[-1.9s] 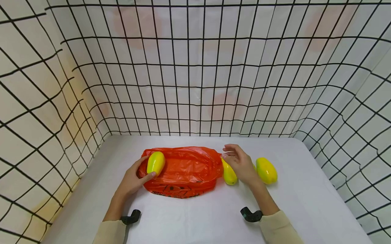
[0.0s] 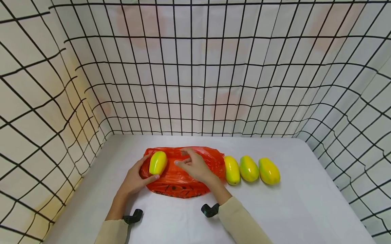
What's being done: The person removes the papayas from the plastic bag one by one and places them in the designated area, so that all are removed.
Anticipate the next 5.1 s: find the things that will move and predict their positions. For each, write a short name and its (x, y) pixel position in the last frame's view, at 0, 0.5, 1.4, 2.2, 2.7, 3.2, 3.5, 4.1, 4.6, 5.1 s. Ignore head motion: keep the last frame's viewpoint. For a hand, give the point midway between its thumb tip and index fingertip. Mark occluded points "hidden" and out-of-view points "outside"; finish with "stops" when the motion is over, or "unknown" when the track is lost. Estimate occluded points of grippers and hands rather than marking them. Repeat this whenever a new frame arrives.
yellow-green papaya: (158, 163) (158, 163) (159, 163) (158, 163) (164, 162) (173, 161) (177, 161) (186, 160) (194, 159) (208, 158)
right hand: (180, 156) (169, 161) (161, 161) (160, 162) (165, 161) (174, 161) (180, 160) (189, 159) (196, 159) (211, 157)

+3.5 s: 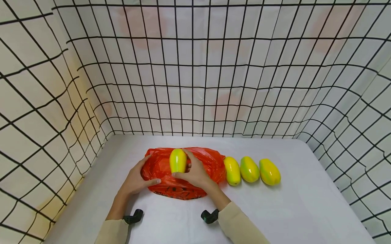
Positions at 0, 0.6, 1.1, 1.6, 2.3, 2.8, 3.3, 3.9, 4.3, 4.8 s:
yellow-green papaya: (178, 161) (187, 160) (194, 160) (208, 158) (227, 157) (240, 158) (257, 158) (280, 160) (286, 163) (286, 169)
right hand: (180, 161) (189, 159) (197, 159) (211, 158) (230, 157) (244, 157) (263, 156) (284, 159) (290, 161) (289, 166)

